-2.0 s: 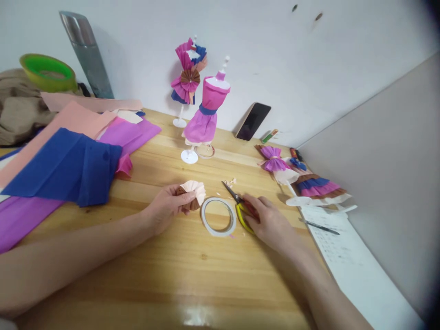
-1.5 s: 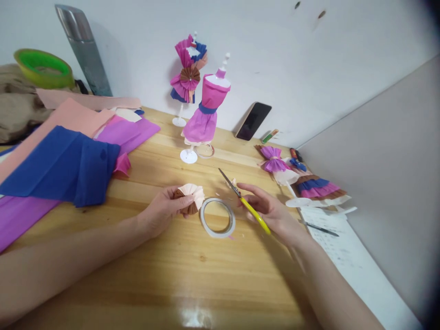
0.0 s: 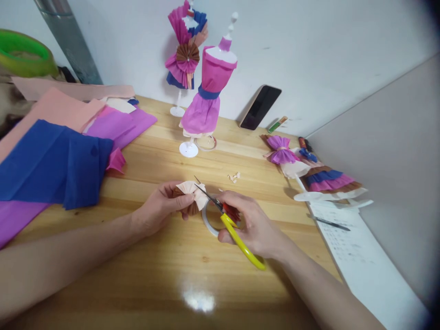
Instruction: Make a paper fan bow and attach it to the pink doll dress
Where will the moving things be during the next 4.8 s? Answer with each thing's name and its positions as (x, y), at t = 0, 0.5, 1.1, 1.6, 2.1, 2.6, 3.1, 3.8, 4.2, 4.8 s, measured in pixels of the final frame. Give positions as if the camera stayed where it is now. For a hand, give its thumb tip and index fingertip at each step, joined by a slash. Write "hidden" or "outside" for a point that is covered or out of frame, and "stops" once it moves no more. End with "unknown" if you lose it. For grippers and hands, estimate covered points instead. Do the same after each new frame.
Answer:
cream and brown paper fan bow: (192, 196) (193, 196) (193, 198) (195, 199) (193, 200) (193, 203) (194, 203) (177, 189) (172, 189) (172, 189)
scissors with red and yellow handles: (225, 215) (227, 215) (231, 215) (236, 216) (243, 203) (239, 201) (238, 202) (243, 195) stops
left hand: (197, 197)/(194, 206) (197, 198)/(194, 206) (198, 198)/(195, 205) (200, 201)/(196, 208) (199, 201)/(195, 210) (200, 204)/(193, 215) (201, 202)/(194, 212) (180, 192)/(180, 187) (176, 174)/(171, 176) (191, 191)/(195, 191)
right hand: (208, 234)/(218, 219) (210, 230)/(215, 220) (214, 229)/(224, 224) (219, 228)/(238, 226) (239, 206)/(228, 190) (236, 207)/(229, 189) (247, 204)/(231, 187) (249, 197)/(243, 192) (247, 203)/(238, 203) (235, 223)/(236, 226)

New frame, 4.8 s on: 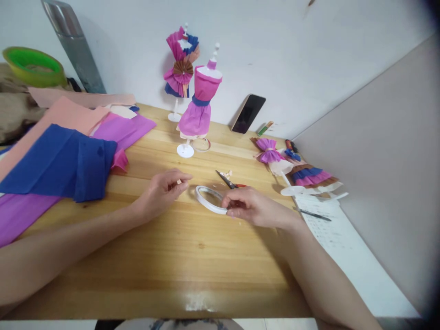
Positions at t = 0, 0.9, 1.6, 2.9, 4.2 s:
white tape roll: (212, 199) (212, 193) (211, 190) (210, 178) (204, 179)
right hand: (226, 211)/(228, 213) (222, 207)/(224, 210) (249, 194)/(239, 191) (254, 172)/(261, 190) (243, 200)/(234, 189)

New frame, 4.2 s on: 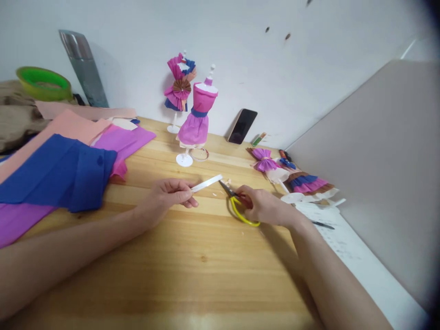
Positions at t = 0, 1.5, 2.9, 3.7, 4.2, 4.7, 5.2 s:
scissors with red and yellow handles: (234, 197) (221, 225) (230, 239) (235, 242) stops
white tape roll: (205, 184) (211, 189) (205, 179) (205, 178) (205, 179) (208, 188) (206, 197)
left hand: (194, 194)/(191, 199) (202, 206)/(199, 209) (198, 195)/(194, 199) (194, 192)/(192, 198) (196, 193)/(192, 197) (200, 206)/(196, 207) (202, 216)/(197, 219)
right hand: (244, 209)/(234, 197) (225, 224)/(212, 231) (243, 242)/(235, 241) (193, 224)/(182, 218) (230, 194)/(226, 191) (225, 185)/(224, 178) (224, 195)/(211, 190)

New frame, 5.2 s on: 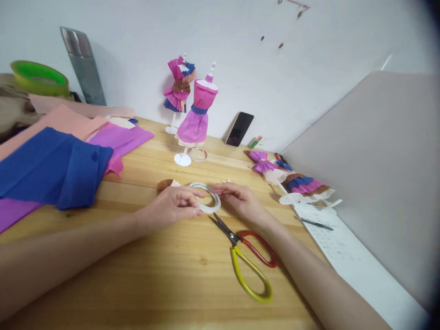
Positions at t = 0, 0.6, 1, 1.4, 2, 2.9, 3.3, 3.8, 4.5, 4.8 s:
cream and brown paper fan bow: (168, 185) (168, 185) (168, 185) (168, 185) (188, 164) (203, 142) (203, 146) (206, 145) (207, 140) (208, 142)
small strip of white tape: hidden (205, 210) (210, 207) (211, 205) (218, 178) (229, 134) (225, 137) (234, 133) (226, 142) (229, 141)
left hand: (201, 214)/(196, 217) (200, 210)/(198, 216) (198, 199)/(201, 193) (169, 177)/(169, 177) (186, 156)/(179, 157) (204, 140)/(198, 136) (204, 142)/(203, 137) (217, 149)/(209, 135) (222, 151)/(214, 145) (223, 152)/(215, 147)
right hand: (223, 195)/(210, 189) (208, 210)/(205, 212) (217, 208)/(219, 220) (216, 205)/(219, 214) (231, 168)/(236, 180) (229, 134)/(234, 142) (230, 133)/(233, 143) (238, 130)/(238, 140) (232, 145)/(238, 154) (236, 142)/(239, 152)

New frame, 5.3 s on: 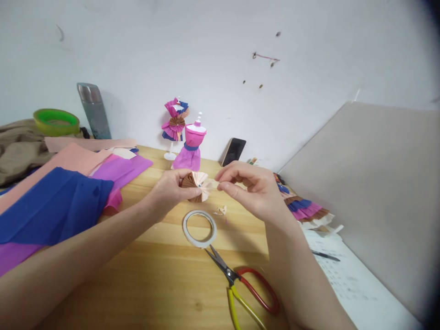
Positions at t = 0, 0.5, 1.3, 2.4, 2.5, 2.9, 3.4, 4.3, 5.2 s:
cream and brown paper fan bow: (197, 186) (202, 190) (208, 211) (208, 208) (208, 208) (211, 199) (197, 179) (196, 197) (192, 192)
left hand: (208, 194)/(205, 184) (206, 199)/(210, 174) (210, 203)/(199, 217) (205, 196)/(212, 205) (204, 196)/(212, 205) (208, 197)/(207, 197) (207, 183)/(205, 182) (202, 200)/(199, 193) (201, 195)/(200, 188)
right hand: (222, 182)/(224, 188) (215, 180)/(216, 183) (218, 204)/(218, 204) (210, 200)/(213, 200) (210, 200)/(212, 200) (215, 197)/(207, 199) (217, 173)/(211, 181) (209, 194)/(203, 200) (213, 196)/(196, 200)

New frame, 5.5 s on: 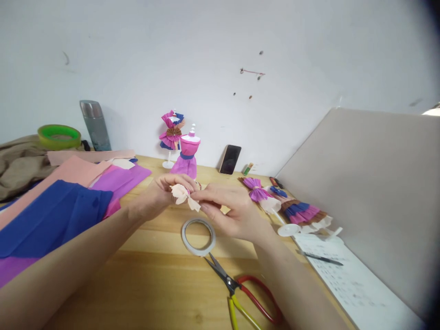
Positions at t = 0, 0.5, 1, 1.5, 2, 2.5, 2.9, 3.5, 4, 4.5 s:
cream and brown paper fan bow: (185, 196) (187, 199) (191, 211) (193, 206) (187, 188) (191, 188) (194, 191) stops
left hand: (192, 200)/(191, 193) (190, 204)/(189, 197) (198, 214)/(192, 211) (198, 209)/(191, 208) (191, 192)/(192, 191) (195, 190)/(194, 189) (202, 196)/(200, 193) (203, 194)/(199, 191) (197, 192)/(194, 190) (198, 195)/(194, 193)
right hand: (204, 203)/(188, 203) (202, 191)/(197, 193) (197, 204)/(187, 207) (197, 199)/(195, 206) (203, 194)/(188, 194) (196, 192)/(191, 184) (199, 190)/(200, 193) (200, 191)/(202, 198) (199, 188)/(197, 180) (192, 195)/(195, 196)

